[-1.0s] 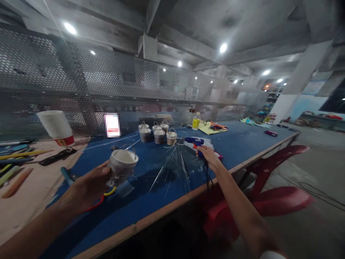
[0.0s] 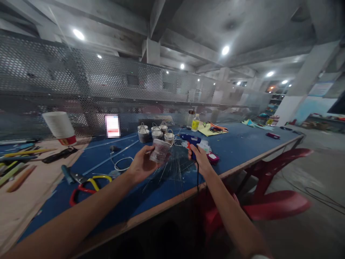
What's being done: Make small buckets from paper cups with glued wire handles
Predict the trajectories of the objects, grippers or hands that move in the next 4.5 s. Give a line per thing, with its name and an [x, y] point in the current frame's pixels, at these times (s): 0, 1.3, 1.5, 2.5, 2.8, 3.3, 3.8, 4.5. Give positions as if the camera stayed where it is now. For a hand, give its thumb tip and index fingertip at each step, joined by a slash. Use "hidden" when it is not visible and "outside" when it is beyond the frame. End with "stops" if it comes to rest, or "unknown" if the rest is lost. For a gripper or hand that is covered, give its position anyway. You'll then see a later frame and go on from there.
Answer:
gray paper cup bucket with wire handle: [161, 152] [116, 160] [105, 162] [102, 165] [100, 166] stops
blue hot glue gun: [191, 141] [163, 144] [152, 144] [143, 151] stops
left hand: [155, 148]/[162, 144] [103, 160]/[122, 155] [91, 162]/[110, 157] [89, 162]/[108, 161] stops
right hand: [190, 145]/[191, 149] [157, 150]/[157, 157] [144, 152]/[146, 157] [136, 160]/[138, 158] [136, 160]/[140, 159] [137, 160]/[140, 157] [137, 160]/[138, 160] [138, 161]/[143, 160]

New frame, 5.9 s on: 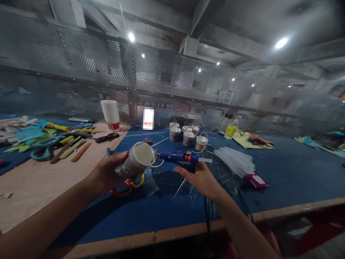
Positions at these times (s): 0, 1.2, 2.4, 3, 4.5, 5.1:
blue hot glue gun: [183, 158] [185, 157] [173, 152] [175, 153] [177, 151] [181, 150]
left hand: [127, 153]/[144, 158] [123, 152]/[140, 152] [123, 157]/[141, 158] [125, 157]/[142, 156] [126, 157]/[141, 159] [126, 156]/[142, 156]
right hand: [176, 168]/[178, 165] [177, 167]/[180, 173] [175, 156]/[171, 165] [173, 159]/[171, 168] [173, 159]/[174, 168] [177, 157]/[177, 166]

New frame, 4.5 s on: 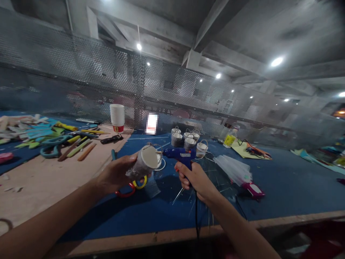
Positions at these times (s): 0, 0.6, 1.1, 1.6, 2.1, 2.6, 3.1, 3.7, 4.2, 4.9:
gray paper cup bucket with wire handle: [145, 162] [145, 161] [145, 161] [146, 162] [146, 159] [141, 152] [135, 146] [125, 139] [128, 140] [136, 149]
blue hot glue gun: [182, 155] [186, 155] [180, 155] [182, 157] [193, 158] [206, 165] [204, 167] [205, 170] stops
curved white paper strip: [159, 164] [159, 164] [159, 164] [159, 164] [159, 164] [159, 164] [159, 164] [159, 164] [154, 165] [172, 149]
left hand: [136, 158]/[148, 161] [134, 157]/[149, 158] [135, 158]/[151, 155] [135, 158]/[152, 153] [134, 157]/[150, 151] [131, 150]/[143, 146] [122, 143]/[138, 137] [111, 136]/[130, 132] [115, 138]/[132, 133] [128, 147]/[137, 142]
right hand: [177, 162]/[177, 171] [181, 161]/[180, 170] [178, 162]/[175, 169] [177, 164]/[178, 172] [194, 162]/[192, 172] [201, 167]/[205, 174] [204, 165]/[210, 176] [161, 161]/[161, 161] [160, 170]/[159, 170] [168, 150]/[172, 152]

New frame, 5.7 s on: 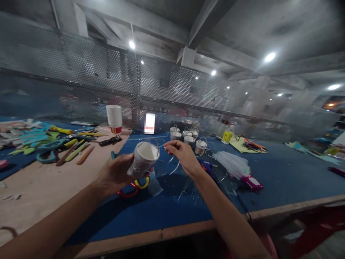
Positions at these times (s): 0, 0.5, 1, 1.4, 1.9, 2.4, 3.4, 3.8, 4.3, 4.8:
gray paper cup bucket with wire handle: [144, 159] [150, 165] [150, 165] [149, 165] [149, 165] [149, 166] [149, 166] [147, 163] stops
left hand: [133, 156]/[147, 154] [140, 161]/[153, 164] [140, 161]/[155, 164] [140, 162]/[154, 165] [142, 161]/[154, 162] [143, 161]/[153, 163] [141, 160]/[154, 163] [138, 159]/[151, 159] [135, 159]/[149, 158] [135, 159]/[148, 158]
right hand: [166, 145]/[165, 147] [165, 150]/[164, 149] [167, 149]/[165, 148] [164, 152]/[163, 151] [167, 156]/[162, 157] [167, 158]/[162, 159] [167, 159]/[162, 161] [167, 156]/[162, 156] [169, 149]/[166, 147] [167, 152]/[164, 150]

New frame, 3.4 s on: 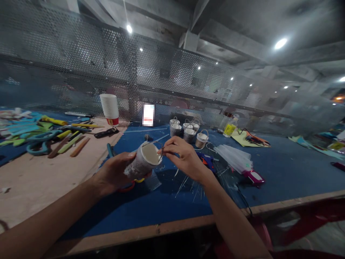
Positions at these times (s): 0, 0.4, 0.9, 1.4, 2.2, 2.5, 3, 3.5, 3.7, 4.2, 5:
left hand: [136, 154]/[150, 157] [132, 153]/[147, 153] [129, 153]/[146, 152] [129, 153]/[145, 151] [132, 153]/[148, 149] [132, 153]/[147, 150] [133, 154]/[146, 151] [134, 153]/[145, 153] [134, 153]/[144, 154] [134, 152]/[145, 152] [132, 150]/[144, 149]
right hand: [165, 152]/[159, 155] [164, 149]/[159, 149] [167, 142]/[164, 140] [165, 145]/[161, 143] [165, 149]/[160, 148] stops

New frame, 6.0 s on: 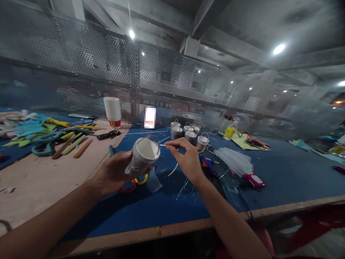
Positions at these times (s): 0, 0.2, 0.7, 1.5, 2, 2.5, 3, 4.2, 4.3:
gray paper cup bucket with wire handle: [143, 155] [144, 156] [144, 157] [144, 158] [144, 158] [139, 155] [141, 160] [136, 150] [140, 153]
left hand: [132, 154]/[147, 151] [134, 155]/[147, 153] [134, 155]/[148, 152] [133, 155]/[147, 152] [136, 155]/[147, 152] [130, 148]/[147, 148] [133, 152]/[151, 154] [127, 145]/[141, 141] [128, 148]/[143, 144]

